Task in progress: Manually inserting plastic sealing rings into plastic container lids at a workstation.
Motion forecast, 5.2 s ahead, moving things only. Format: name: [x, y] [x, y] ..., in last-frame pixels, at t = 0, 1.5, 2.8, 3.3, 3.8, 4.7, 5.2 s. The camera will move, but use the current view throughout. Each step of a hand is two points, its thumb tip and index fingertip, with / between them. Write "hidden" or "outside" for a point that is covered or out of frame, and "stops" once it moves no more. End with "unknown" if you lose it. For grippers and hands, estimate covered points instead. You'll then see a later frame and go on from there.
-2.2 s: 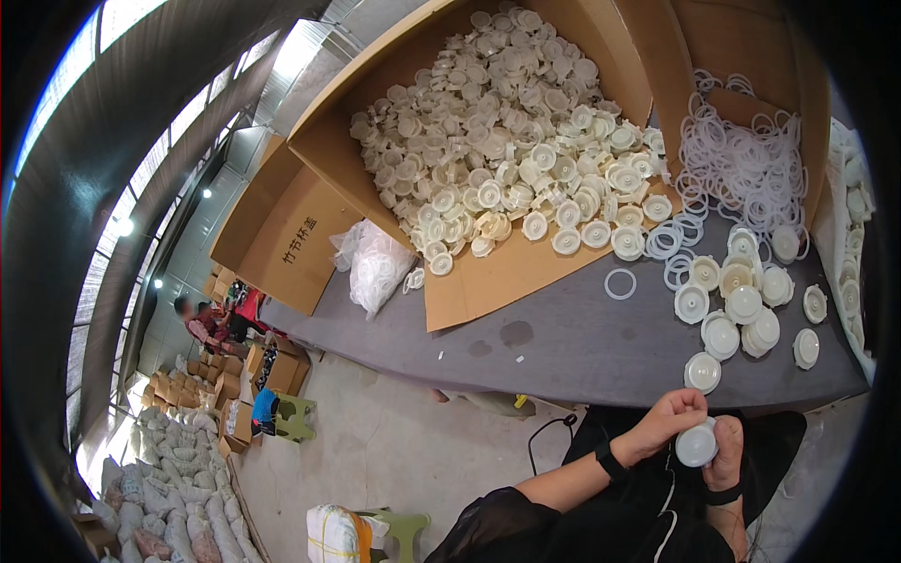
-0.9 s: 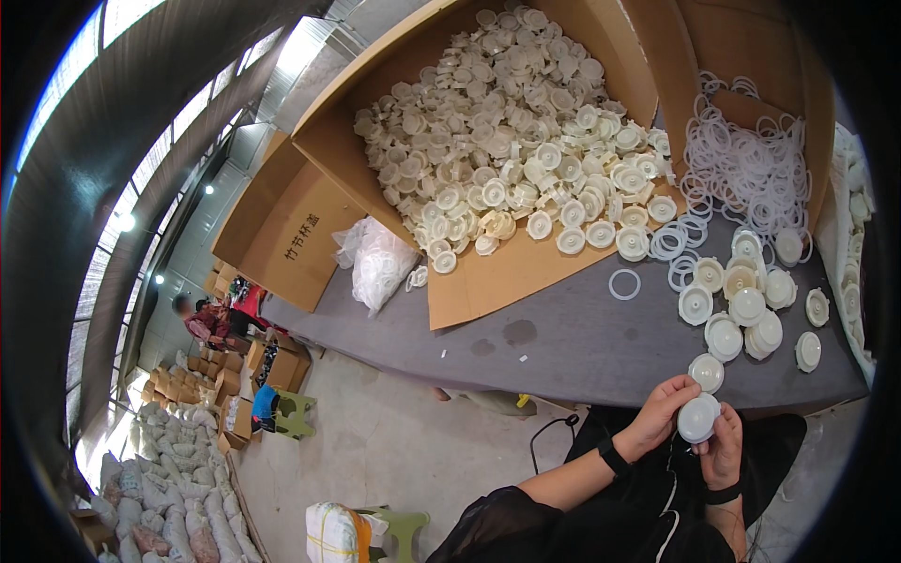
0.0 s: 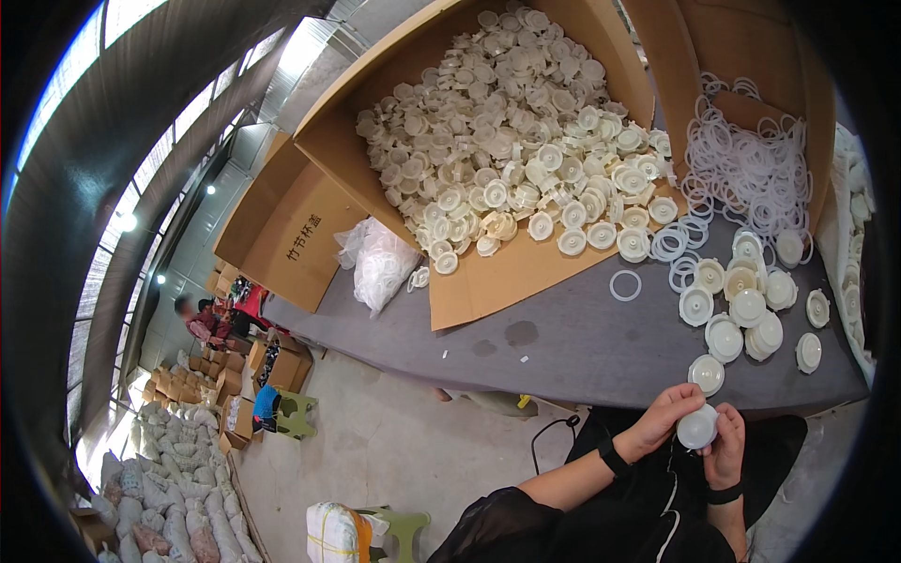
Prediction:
white plastic lid: [697, 426] [690, 436] [726, 340] stops
white plastic lid: [633, 245] [633, 245] [633, 245] [630, 245] [633, 252] [631, 247] [662, 315]
left hand: [699, 395]/[701, 406] [703, 406]/[697, 418] [619, 296]/[611, 291] [626, 264]/[623, 258] [623, 267]/[625, 262] [613, 250]/[616, 260] [635, 306]/[643, 320]
right hand: [725, 412]/[716, 415] [717, 414]/[710, 423] [746, 370]/[737, 353] [752, 371]/[742, 354] [757, 372]/[745, 356] [763, 371]/[753, 357] [730, 391]/[713, 373]

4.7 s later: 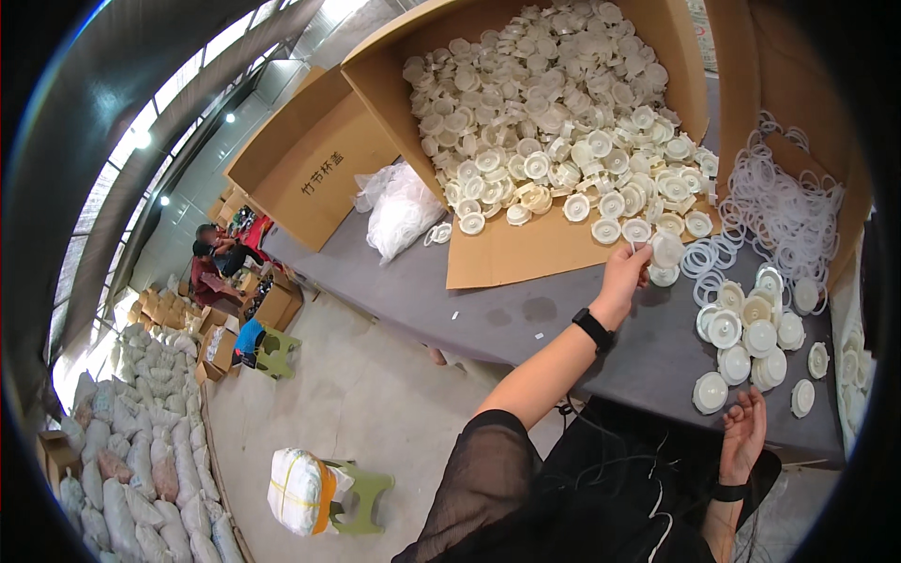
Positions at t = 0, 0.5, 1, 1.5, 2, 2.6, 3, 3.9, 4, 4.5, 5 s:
white plastic lid: [666, 251] [685, 322] [675, 411] [689, 403] [680, 404] [684, 412] [690, 411] [691, 410] [691, 408] [689, 404] [696, 407]
translucent sealing ring: hidden hidden [648, 368] [666, 377] [660, 361] [683, 387] [694, 399] [693, 394] [694, 392] [693, 396] [699, 403]
left hand: [649, 249]/[648, 259] [662, 307]/[666, 323] [651, 382]/[656, 374] [652, 382]/[661, 370] [646, 385]/[658, 360] [662, 401]/[673, 382] [674, 415]/[689, 401] [684, 423]/[690, 410] [683, 422]/[689, 408] [678, 415]/[683, 401] [686, 427]/[692, 413]
right hand: [760, 403]/[753, 387] [735, 411]/[721, 390] [689, 405]/[678, 395] [705, 400]/[698, 386] [701, 399]/[692, 387] [705, 408]/[696, 396] [709, 412]/[699, 397] [712, 415]/[703, 397] [711, 416]/[704, 395] [704, 418]/[698, 405] [703, 417]/[702, 396]

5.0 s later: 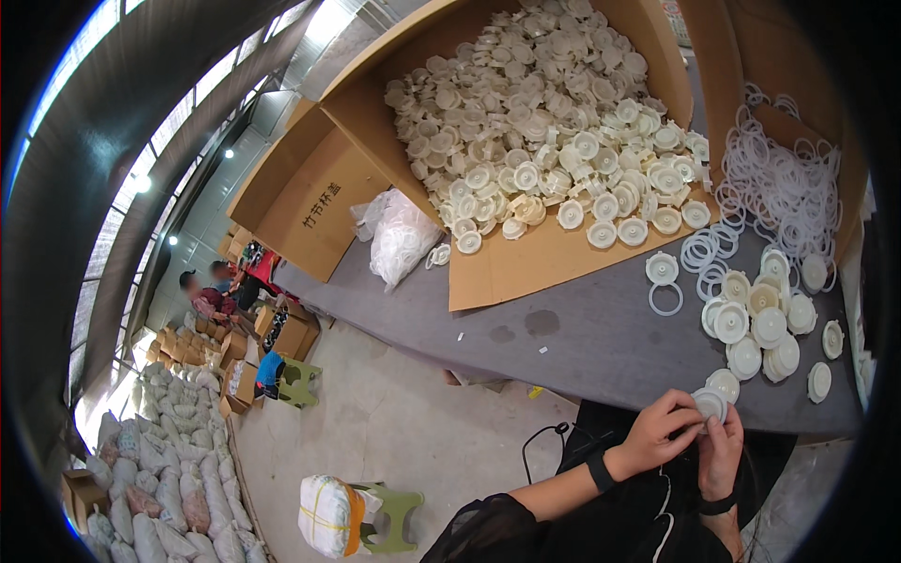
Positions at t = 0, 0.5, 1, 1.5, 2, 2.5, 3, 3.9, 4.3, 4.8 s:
white plastic lid: [707, 408] [709, 411] [705, 413] [696, 416] [711, 410] [709, 413] [698, 409] [710, 423] [691, 443] [681, 456]
translucent sealing ring: [708, 405] [709, 407] [705, 409] [696, 392] [712, 403] [710, 410] [700, 407] [712, 417] [693, 441] [681, 456]
left hand: [698, 429]/[702, 416] [691, 411]/[692, 399] [682, 401]/[684, 395] [671, 393]/[676, 390] [691, 414]/[689, 409] [688, 415]/[683, 414] [665, 411]/[659, 414] [686, 416]/[682, 415] [686, 415]/[686, 413] [681, 436]/[681, 433]
right hand: [715, 417]/[714, 395] [716, 418]/[716, 396] [731, 418]/[718, 398] [717, 421]/[706, 405] [730, 419]/[725, 396] [727, 427]/[724, 398] [709, 424]/[701, 406] [735, 423]/[720, 410] [724, 426]/[698, 428] [705, 429]/[686, 447]

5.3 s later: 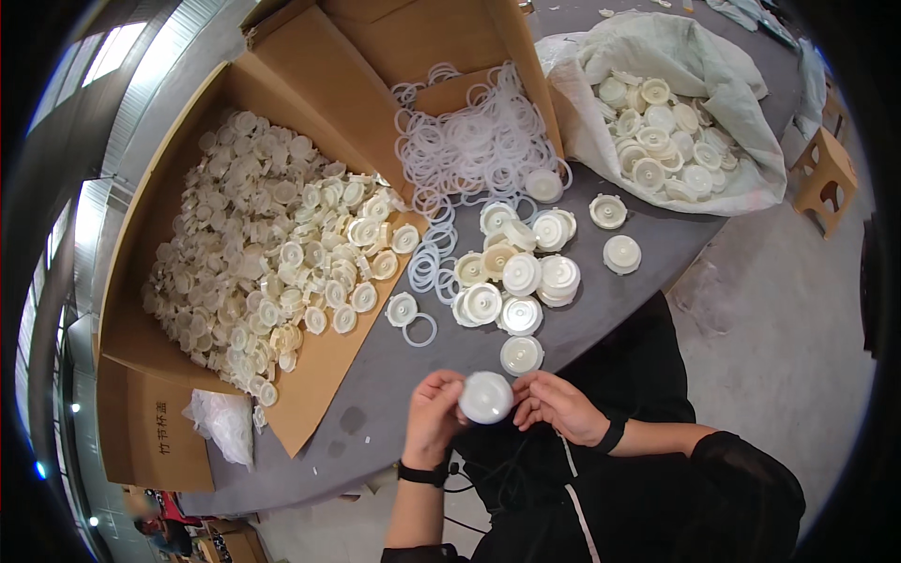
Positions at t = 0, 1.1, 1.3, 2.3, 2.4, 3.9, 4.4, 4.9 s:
white plastic lid: [486, 397] [448, 362] stops
white plastic lid: [401, 308] [511, 400] [543, 384] [525, 375] [524, 375] [521, 382] [530, 394] [535, 415]
translucent sealing ring: [486, 397] [448, 362] stops
translucent sealing ring: [420, 329] [499, 394] [510, 402] [537, 391] [537, 391] [521, 379] [528, 392] [536, 413]
left hand: [456, 384]/[462, 380] [485, 424]/[489, 413] [522, 404]/[525, 393] [511, 398]/[515, 393] [511, 398]/[514, 393] [498, 397]/[501, 397] [499, 401]/[502, 394] [507, 403]/[511, 399]
right hand: [534, 385]/[515, 390] [511, 408]/[495, 389] [550, 381]/[537, 369] [544, 376]/[532, 364] [543, 376]/[531, 365] [544, 377]/[533, 374] [552, 372]/[534, 381] [554, 382]/[541, 401]

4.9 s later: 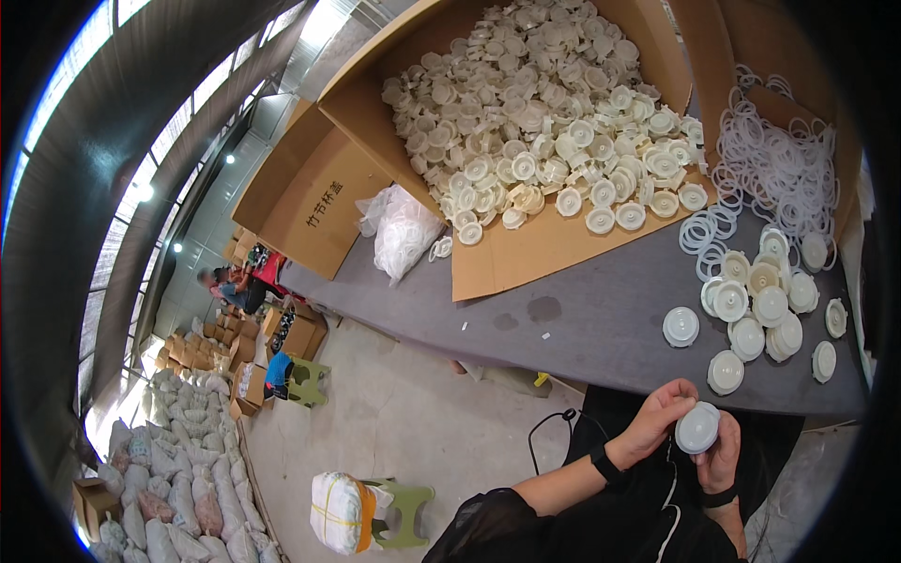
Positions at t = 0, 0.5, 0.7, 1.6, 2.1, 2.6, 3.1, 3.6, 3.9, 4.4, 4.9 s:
white plastic lid: [697, 428] [695, 437] [693, 440] [685, 421] [693, 407] [705, 415] [684, 447] [685, 427] [682, 411] [691, 408] [683, 391]
translucent sealing ring: [697, 426] [695, 436] [693, 439] [686, 421] [693, 407] [705, 415] [685, 447] [685, 427] [681, 412] [691, 407] [691, 390]
left hand: [691, 399]/[693, 399] [693, 405]/[694, 403] [696, 408]/[697, 405] [681, 387]/[687, 387] [676, 382]/[685, 378] [688, 398]/[705, 394] [694, 417]/[686, 427] [687, 392]/[693, 403] [675, 379]/[686, 390] [683, 376]/[696, 387] [669, 379]/[680, 374]
right hand: [728, 414]/[705, 421] [727, 414]/[706, 427] [724, 415]/[707, 427] [716, 409]/[700, 418] [713, 414]/[704, 403] [733, 410]/[720, 405] [705, 421]/[701, 440] [709, 413]/[700, 424] [693, 422]/[694, 414] [684, 435]/[698, 412] [704, 419]/[707, 393]

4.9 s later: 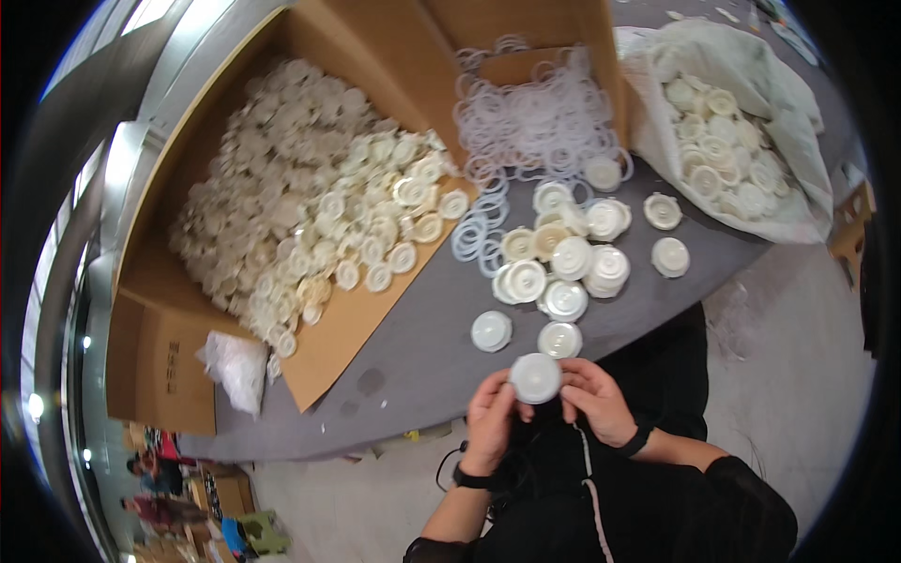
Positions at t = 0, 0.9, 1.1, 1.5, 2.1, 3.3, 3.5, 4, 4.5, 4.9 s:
white plastic lid: [535, 377] [477, 267] stops
white plastic lid: [403, 258] [409, 260] [402, 273] [543, 362] [553, 328] [550, 344] [552, 340] stops
translucent sealing ring: hidden hidden hidden hidden [478, 264] [548, 342] [553, 339] stops
left hand: [505, 383]/[516, 371] [409, 281]/[403, 273] [405, 289]/[404, 282] [520, 313]/[520, 313] [479, 264]/[474, 256] [546, 364]/[540, 351] [558, 366]/[551, 354] [553, 368]/[546, 362] [558, 366]/[549, 363] [548, 358]/[534, 349]
right hand: [565, 392]/[555, 369] [558, 393]/[542, 389] [543, 400]/[526, 394] [555, 382]/[544, 379] [572, 338]/[556, 329] [570, 344]/[558, 340] [573, 339]/[560, 326] [566, 346]/[559, 335] [571, 341]/[567, 332] [570, 347]/[569, 335]

